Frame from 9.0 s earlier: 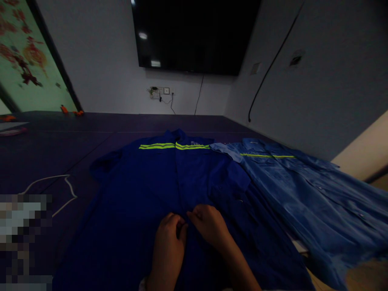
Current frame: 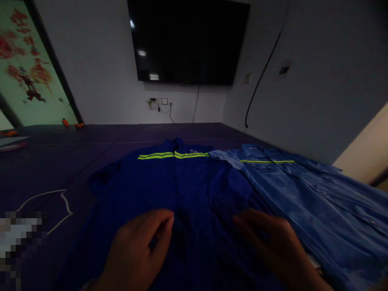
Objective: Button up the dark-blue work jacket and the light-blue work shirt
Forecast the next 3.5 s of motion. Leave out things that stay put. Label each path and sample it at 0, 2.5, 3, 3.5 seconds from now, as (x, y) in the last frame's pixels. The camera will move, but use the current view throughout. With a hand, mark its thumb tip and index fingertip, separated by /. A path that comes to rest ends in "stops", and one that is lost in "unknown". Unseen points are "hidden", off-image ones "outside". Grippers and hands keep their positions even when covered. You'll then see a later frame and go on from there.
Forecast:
dark-blue work jacket: (179, 209) hidden outside (288, 194)

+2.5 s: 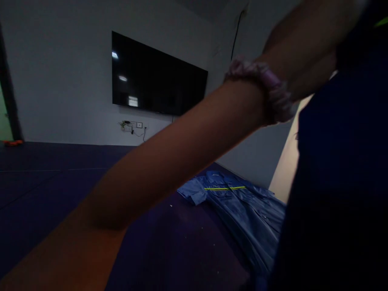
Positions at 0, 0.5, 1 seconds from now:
dark-blue work jacket: hidden (303, 174) (246, 213)

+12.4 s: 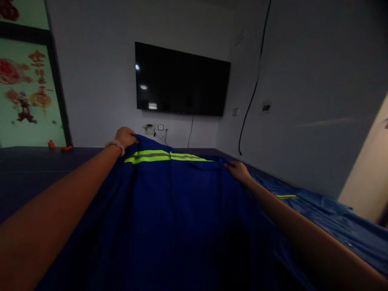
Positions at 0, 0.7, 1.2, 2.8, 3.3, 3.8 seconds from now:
dark-blue work jacket: (173, 218) (165, 235) (166, 232) (152, 236) stops
light-blue work shirt: (327, 220) (327, 220) (327, 220) outside (324, 284) (181, 198)
left hand: (139, 141)/(139, 137) (160, 198)/(158, 196) (166, 204)/(161, 204) (233, 264)/(233, 244) outside (154, 127)/(151, 115)
right hand: (225, 165)/(225, 169) (213, 250)/(188, 243) (268, 228)/(262, 235) (280, 233)/(263, 212) (299, 206)/(296, 223) unknown

